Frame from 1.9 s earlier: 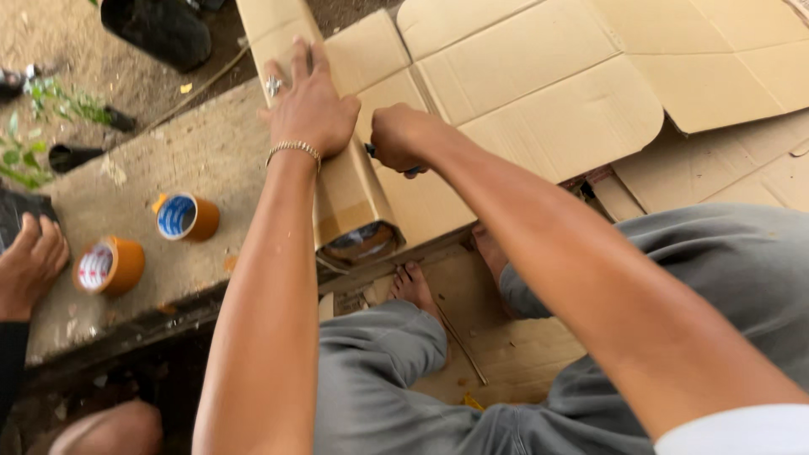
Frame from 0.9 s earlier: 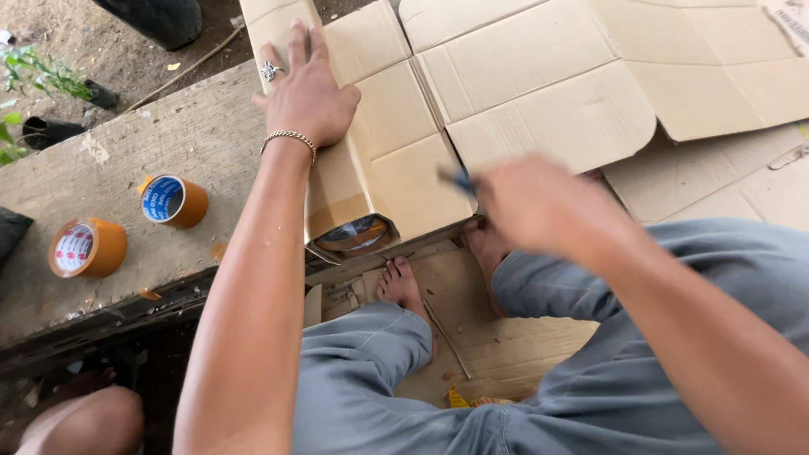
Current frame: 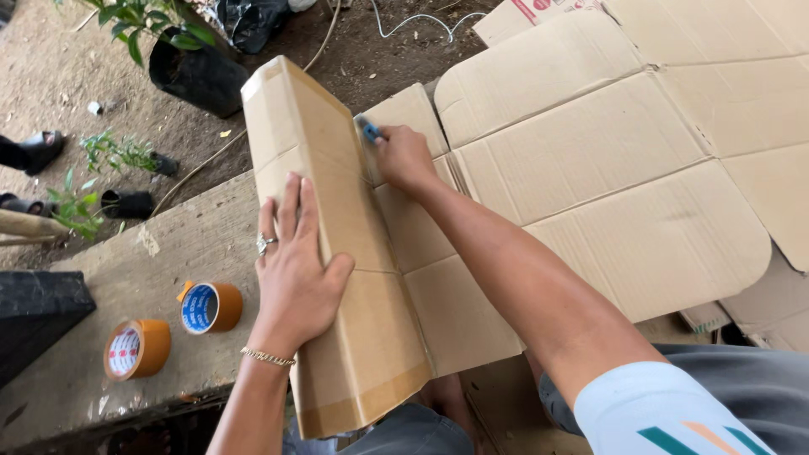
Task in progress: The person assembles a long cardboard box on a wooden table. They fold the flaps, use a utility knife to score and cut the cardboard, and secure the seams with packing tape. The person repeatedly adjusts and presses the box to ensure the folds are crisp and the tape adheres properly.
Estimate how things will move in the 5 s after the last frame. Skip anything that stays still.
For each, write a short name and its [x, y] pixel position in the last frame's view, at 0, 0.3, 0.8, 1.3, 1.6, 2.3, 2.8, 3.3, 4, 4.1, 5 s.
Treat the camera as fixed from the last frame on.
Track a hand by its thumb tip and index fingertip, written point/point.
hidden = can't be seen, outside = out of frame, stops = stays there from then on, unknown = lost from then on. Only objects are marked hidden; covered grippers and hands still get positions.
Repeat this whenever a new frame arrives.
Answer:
long taped cardboard box: [331, 240] [331, 240] [331, 240] [331, 240] [331, 240] [331, 240] [331, 240] [319, 249] [309, 237] [314, 229] [318, 233]
blue utility knife: [375, 136] [373, 134] [384, 187] [397, 253] [407, 301] [517, 442] [620, 159] [626, 195] stops
left hand: [345, 261]/[304, 180] [337, 264]/[298, 182] [354, 256]/[306, 178] [361, 240]/[314, 167] [365, 231]/[315, 162] [360, 223]/[314, 153] [368, 233]/[315, 163] [352, 206]/[309, 162] [284, 359]/[299, 268] [284, 361]/[304, 270] [309, 339]/[307, 267]
right hand: [380, 139]/[376, 133] [375, 137]/[374, 137] [365, 108]/[365, 105] [393, 176]/[394, 174] [452, 287]/[458, 287] [545, 435]/[532, 401] [600, 183]/[607, 161] [338, 334]/[365, 214] [376, 328]/[373, 244] [389, 319]/[385, 244] [341, 243]/[386, 226]

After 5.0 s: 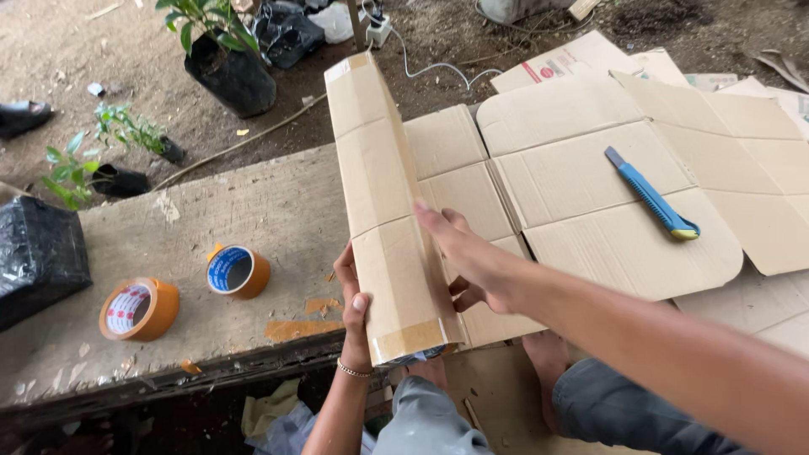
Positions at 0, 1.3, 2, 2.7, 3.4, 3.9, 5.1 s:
long taped cardboard box: [386, 202] [360, 225] [401, 217] [428, 199] [447, 203] [454, 202] [439, 218]
left hand: [366, 296]/[354, 241] [400, 205]/[396, 188] [456, 193]/[442, 185] [389, 281]/[367, 243] [415, 301]/[392, 247] [444, 287]/[405, 234] [360, 99]/[346, 98]
right hand: [421, 204]/[439, 210] [365, 250]/[410, 206] [442, 227]/[439, 231] [491, 220]/[455, 245] [519, 225]/[520, 215] [534, 234]/[549, 231] [444, 59]/[422, 75]

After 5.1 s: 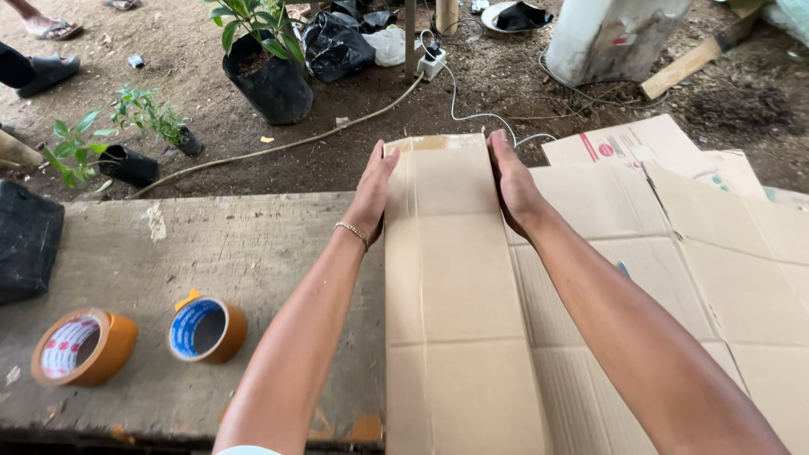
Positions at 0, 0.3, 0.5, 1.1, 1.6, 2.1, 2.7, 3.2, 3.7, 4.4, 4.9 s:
left hand: [396, 152]/[381, 143] [376, 149]/[399, 148] [374, 155]/[397, 152] [420, 234]/[378, 215] [514, 354]/[469, 262] [444, 291]/[404, 238] [383, 365]/[388, 300] [415, 366]/[386, 301] [458, 303]/[402, 245] [442, 252]/[406, 219] [426, 183]/[407, 160]
right hand: [502, 131]/[471, 136] [510, 123]/[470, 129] [527, 130]/[488, 135] [483, 183]/[501, 178] [547, 328]/[521, 279] [515, 358]/[519, 270] [576, 369]/[536, 295] [513, 372]/[519, 286] [468, 288]/[496, 251] [482, 268]/[497, 231] [521, 116]/[487, 119]

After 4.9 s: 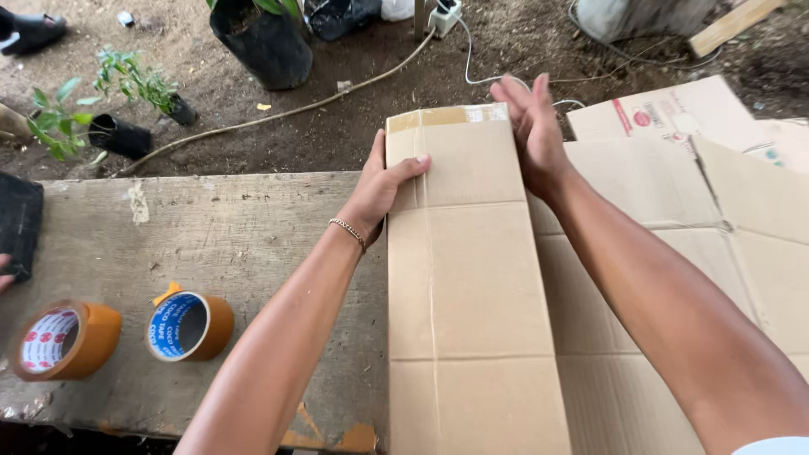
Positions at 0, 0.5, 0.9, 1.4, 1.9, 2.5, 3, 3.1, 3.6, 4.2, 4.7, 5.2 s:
long taped cardboard box: [465, 284] [477, 292] [475, 288] [465, 286] [462, 287] [467, 319] [456, 250] [458, 255] [449, 279] [442, 270] [444, 277] [444, 277]
blue utility knife: [709, 360] [709, 360] [709, 360] [709, 360] [709, 360] [709, 360] [709, 360] [709, 360] [709, 360] [709, 360] [709, 360] [569, 208]
large flattened cardboard sheet: [708, 288] [708, 288] [708, 288] [708, 288] [708, 288] [708, 288] [698, 248] [701, 253] [699, 265] stops
left hand: [428, 160]/[408, 130] [434, 163]/[400, 132] [453, 208]/[404, 156] [493, 389]/[476, 302] [465, 363]/[411, 284] outside/[387, 339] [404, 401]/[380, 284] [397, 406]/[375, 293] [421, 344]/[397, 237] [514, 301]/[495, 225] [501, 288]/[479, 220] [499, 302]/[486, 234]
right hand: [546, 76]/[504, 80] [563, 77]/[531, 76] [503, 136]/[498, 141] [501, 307]/[503, 259] [500, 303]/[529, 245] outside/[558, 322] [575, 323]/[538, 272] [536, 340]/[526, 282] [492, 371]/[512, 282] [571, 344]/[511, 288] [618, 371]/[633, 332] [557, 238]/[571, 213]

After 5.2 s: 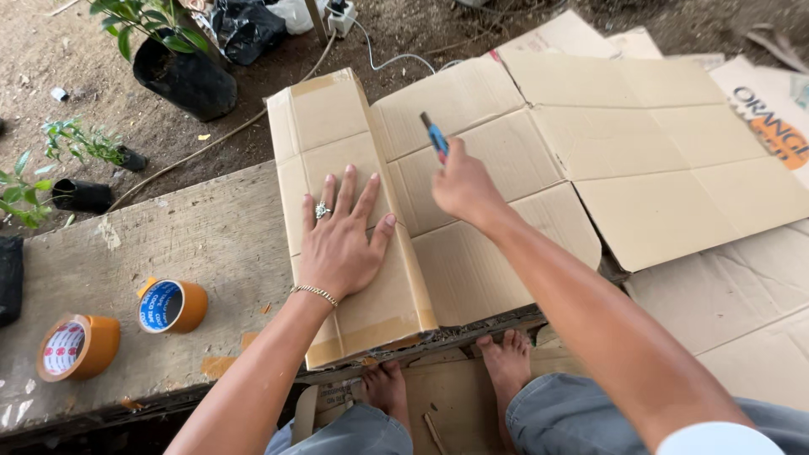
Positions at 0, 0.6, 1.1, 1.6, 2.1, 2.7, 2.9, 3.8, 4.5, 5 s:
blue utility knife: [440, 143] [376, 119] hidden hidden hidden [407, 187] [459, 314] [389, 120] [409, 176] [426, 223]
right hand: [442, 169]/[450, 148] [385, 136]/[381, 129] [396, 109]/[394, 105] [400, 99]/[398, 91] [403, 113]/[402, 107] [416, 186]/[417, 187] [477, 322]/[465, 311] [396, 130]/[394, 127] [399, 126]/[396, 119] [433, 226]/[433, 227]

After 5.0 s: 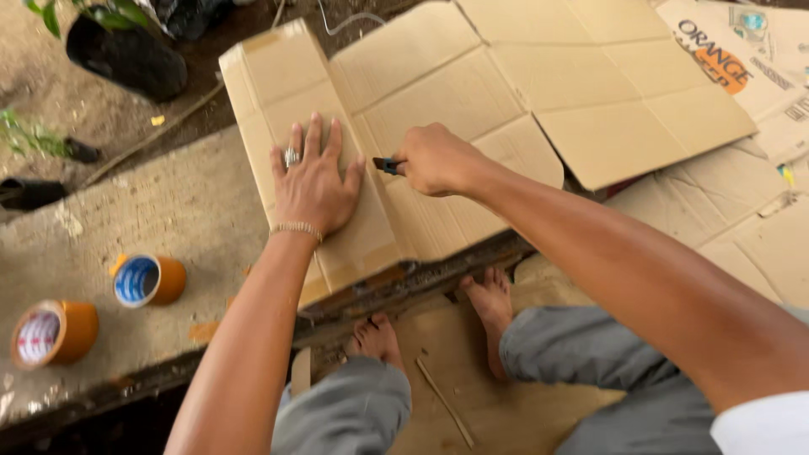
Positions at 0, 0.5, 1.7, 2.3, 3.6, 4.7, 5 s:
long taped cardboard box: [310, 162] [310, 162] [310, 162] [310, 162] [310, 160] [301, 177] [311, 171]
blue utility knife: [394, 166] [470, 359] [499, 89] [190, 195] [208, 244] stops
left hand: [361, 160]/[333, 121] [361, 152]/[333, 112] [331, 161]/[281, 138] [438, 350]/[417, 262] [328, 179]/[289, 164] [254, 211]/[282, 209] [251, 207]/[274, 199]
right hand: [402, 170]/[403, 173] [470, 325]/[458, 288] [511, 125]/[506, 97] [222, 229]/[225, 207] [340, 127]/[388, 136] [366, 148]/[375, 183] [375, 146]/[367, 172]

